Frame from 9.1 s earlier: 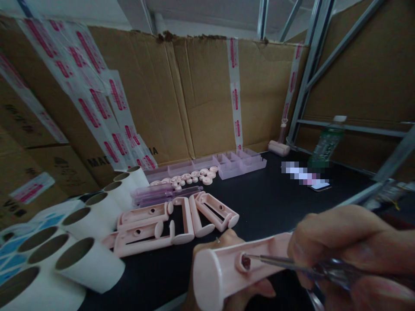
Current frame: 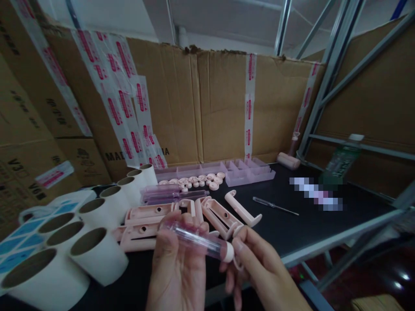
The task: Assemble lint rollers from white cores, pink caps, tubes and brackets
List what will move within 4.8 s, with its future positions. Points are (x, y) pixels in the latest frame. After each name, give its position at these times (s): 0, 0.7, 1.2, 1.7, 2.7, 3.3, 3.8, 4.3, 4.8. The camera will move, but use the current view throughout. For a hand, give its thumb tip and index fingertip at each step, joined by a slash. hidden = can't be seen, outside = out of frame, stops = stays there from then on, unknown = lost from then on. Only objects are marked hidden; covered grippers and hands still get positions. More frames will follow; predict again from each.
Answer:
translucent purple handle tube: (195, 239) (247, 248) (247, 278) (240, 257) (214, 241) (208, 240) (202, 225) (192, 195) (187, 197)
pink end cap with loop: (230, 254) (259, 247) (264, 266) (250, 175) (187, 185) (188, 181) hidden hidden hidden
left hand: (166, 226)/(175, 214) (238, 256)/(245, 224) (283, 282)/(248, 298) (256, 271)/(251, 267) (221, 235)/(230, 237) (213, 238)/(222, 234) (201, 228)/(197, 224) (165, 233)/(166, 231) (168, 231)/(167, 230)

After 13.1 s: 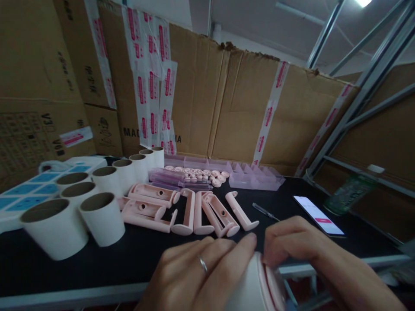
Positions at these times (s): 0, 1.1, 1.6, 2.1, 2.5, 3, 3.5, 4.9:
white lint roll with pink caps: hidden (240, 284) (220, 248) (190, 221) (173, 216) (180, 225) (208, 239) (207, 260)
pink bracket with purple handle: hidden (291, 296) (265, 239) (271, 235) (290, 206) (261, 196) (266, 199) (266, 199)

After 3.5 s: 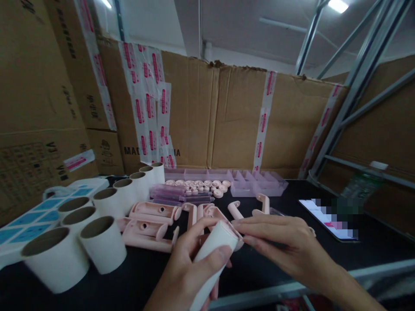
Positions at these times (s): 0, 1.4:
white lint roll with pink caps: (213, 259) (212, 283)
left hand: (231, 241)/(224, 227) (233, 273)/(230, 252)
right hand: (249, 242)/(232, 234) (247, 277)/(221, 250)

